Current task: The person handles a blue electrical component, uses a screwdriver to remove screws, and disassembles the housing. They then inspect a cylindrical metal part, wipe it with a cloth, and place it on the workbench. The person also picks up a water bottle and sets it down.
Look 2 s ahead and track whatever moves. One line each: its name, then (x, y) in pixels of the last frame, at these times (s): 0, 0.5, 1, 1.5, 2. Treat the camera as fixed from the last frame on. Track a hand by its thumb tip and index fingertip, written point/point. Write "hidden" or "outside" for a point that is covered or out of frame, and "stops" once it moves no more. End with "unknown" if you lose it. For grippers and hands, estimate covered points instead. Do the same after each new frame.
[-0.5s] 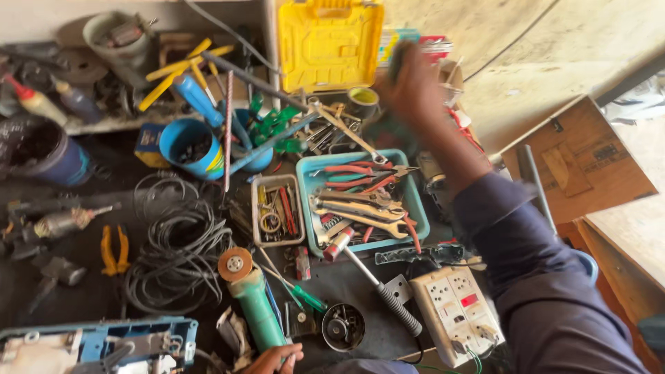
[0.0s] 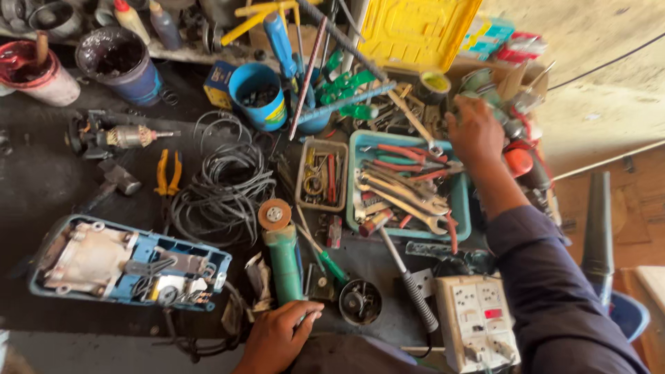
red-tipped mallet with metal handle: (401, 267) (401, 267) (401, 267) (392, 254) (418, 292)
teal cordless drill: (482, 107) (479, 123) stops
left hand: (313, 316)/(318, 307) (314, 322)/(317, 313) (313, 327)/(317, 318) (324, 324)/(326, 313) (376, 316)/(374, 290)
right hand: (447, 120)/(454, 102) (389, 208)/(390, 172) (392, 188)/(399, 161) (385, 265)/(398, 248) (447, 285)/(447, 260)

